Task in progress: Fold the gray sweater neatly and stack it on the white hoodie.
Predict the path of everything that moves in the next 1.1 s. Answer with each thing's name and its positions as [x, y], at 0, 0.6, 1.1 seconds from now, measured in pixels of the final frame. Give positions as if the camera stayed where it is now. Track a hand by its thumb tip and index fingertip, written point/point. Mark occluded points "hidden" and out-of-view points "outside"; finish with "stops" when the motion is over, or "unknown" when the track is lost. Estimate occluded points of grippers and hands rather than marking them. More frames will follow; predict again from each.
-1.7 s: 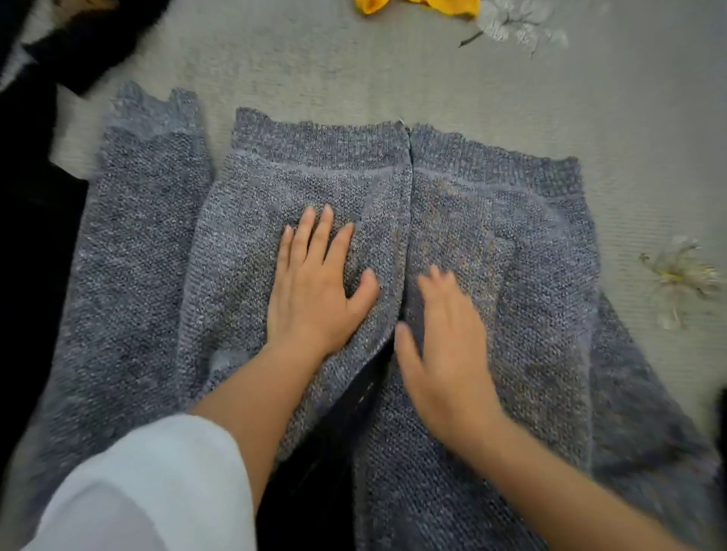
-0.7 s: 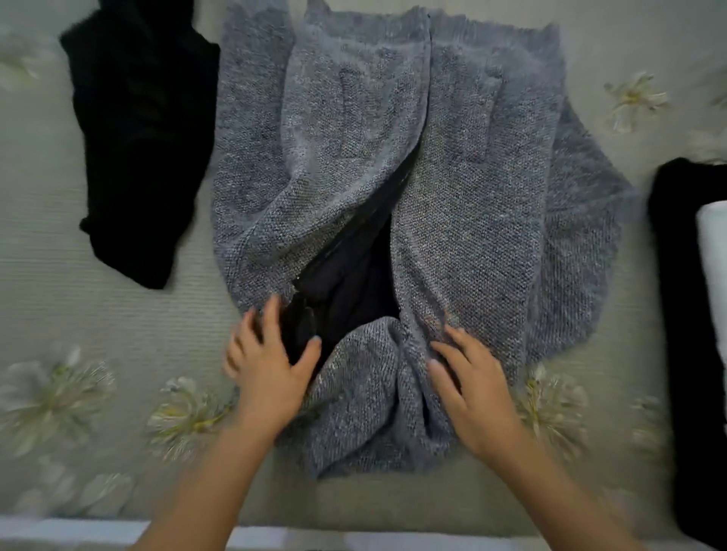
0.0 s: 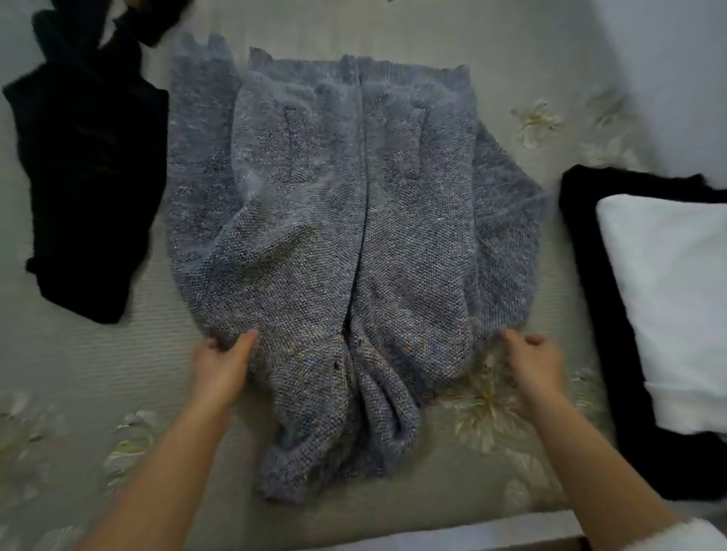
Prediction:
gray knit sweater: [358, 244] [355, 237] [357, 225]
left hand: [256, 332]/[243, 335] [262, 354]/[214, 335] [413, 332]/[385, 278]
right hand: [494, 328]/[509, 340] [478, 348]/[491, 355] [513, 212]/[512, 235]

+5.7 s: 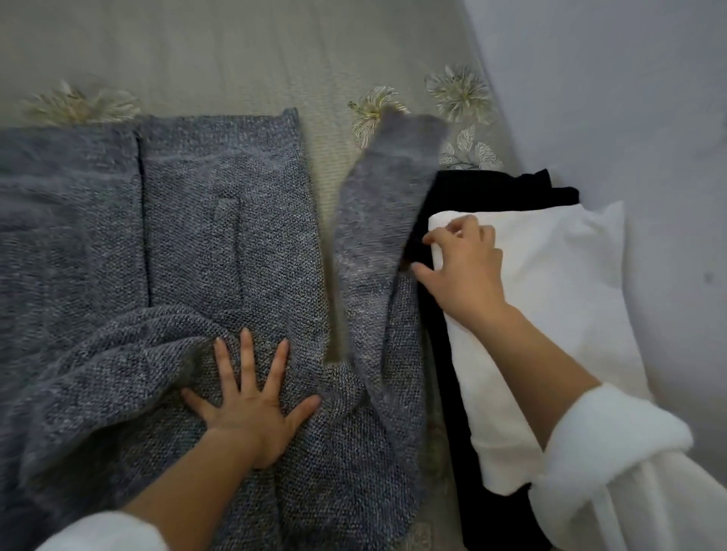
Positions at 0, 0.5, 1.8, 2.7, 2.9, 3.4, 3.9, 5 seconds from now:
gray knit sweater: [170, 329] [162, 331] [54, 380] [24, 384] outside outside outside outside
left hand: [323, 394]/[279, 338] [321, 394]/[281, 337] outside outside outside outside outside outside
right hand: [414, 259]/[426, 238] [342, 230]/[350, 231] outside/[5, 298] outside outside outside outside outside

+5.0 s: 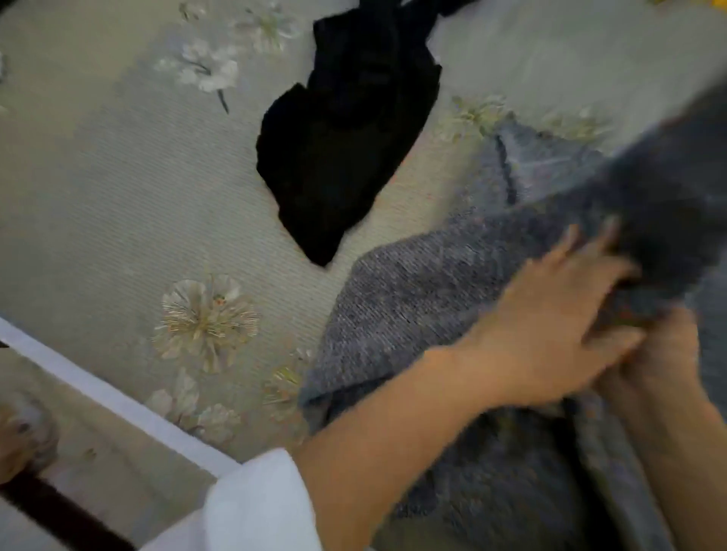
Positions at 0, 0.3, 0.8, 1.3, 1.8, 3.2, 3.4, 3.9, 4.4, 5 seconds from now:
gray knit sweater: [500, 290] [558, 353] [602, 359] [592, 371] [589, 391] outside outside [618, 519] [594, 468] [557, 459]
left hand: [619, 323]/[618, 252] [475, 430]/[504, 346] [562, 453]/[567, 388] [476, 424]/[476, 373] [453, 469]/[498, 432] outside outside [533, 325]/[526, 308] [553, 400]/[544, 344] [460, 332]/[450, 293]
right hand: [591, 283]/[586, 278] [689, 385]/[686, 365] outside [584, 444]/[609, 391] outside outside outside outside [660, 446]/[681, 397] [690, 450]/outside

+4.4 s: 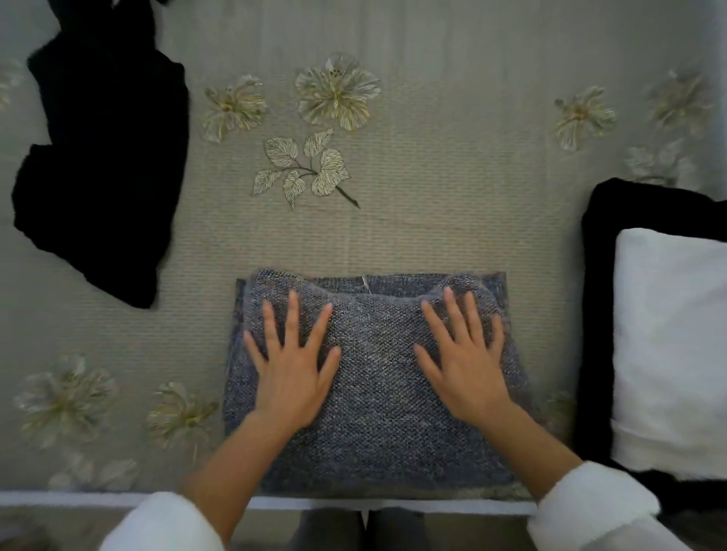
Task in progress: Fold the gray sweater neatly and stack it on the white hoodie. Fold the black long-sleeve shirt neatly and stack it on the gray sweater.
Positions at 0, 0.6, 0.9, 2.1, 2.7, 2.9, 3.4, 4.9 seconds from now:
gray knit sweater: [375, 381] [386, 375] [383, 411] hidden outside outside outside outside
left hand: [337, 345]/[324, 303] [275, 316]/[257, 287] [271, 323]/[241, 307] outside outside outside outside outside
right hand: [416, 344]/[430, 299] [469, 324]/[491, 293] [472, 330]/[490, 317] outside outside outside [694, 451]/outside [116, 424]/[152, 373]

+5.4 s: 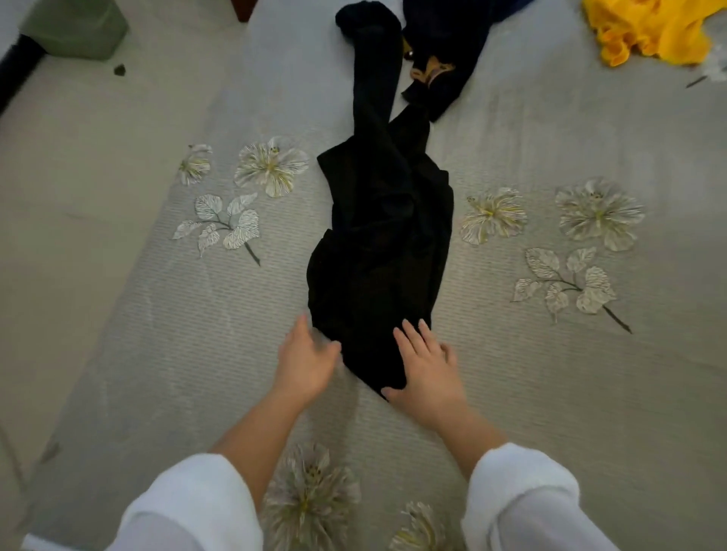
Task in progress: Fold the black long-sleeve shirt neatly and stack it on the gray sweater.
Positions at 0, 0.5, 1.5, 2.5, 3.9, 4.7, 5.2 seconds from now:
black long-sleeve shirt: [381, 250] [394, 310] hidden hidden [475, 450] [468, 394] [509, 389]
left hand: [336, 338]/[304, 308] [341, 417]/[351, 403] [306, 526]/[289, 411] [261, 520]/[244, 542] outside/[297, 508] [593, 484]/[586, 427] [579, 474]/[565, 422]
right hand: [383, 380]/[396, 325] [428, 424]/[438, 430] unknown

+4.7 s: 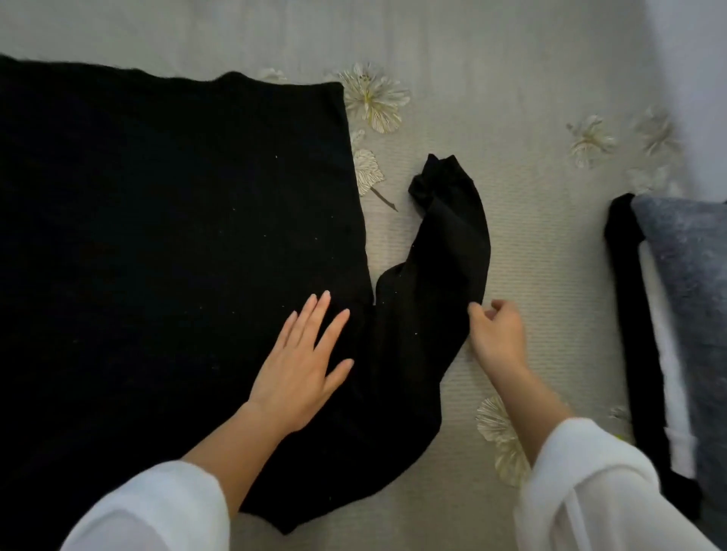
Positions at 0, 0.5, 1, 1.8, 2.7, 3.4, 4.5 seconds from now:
black long-sleeve shirt: [182, 284] [230, 272] [228, 283] [177, 298] [177, 292] [107, 302] [7, 228]
left hand: [350, 356]/[343, 302] [346, 353]/[339, 309] [347, 353]/[339, 306] [299, 440]/[317, 426] [53, 341]/[46, 293] outside outside
right hand: [475, 301]/[494, 299] [507, 257]/[505, 247] [574, 248]/[573, 242] [327, 330]/[337, 296] [178, 372]/[182, 316] [45, 379]/[54, 319] outside

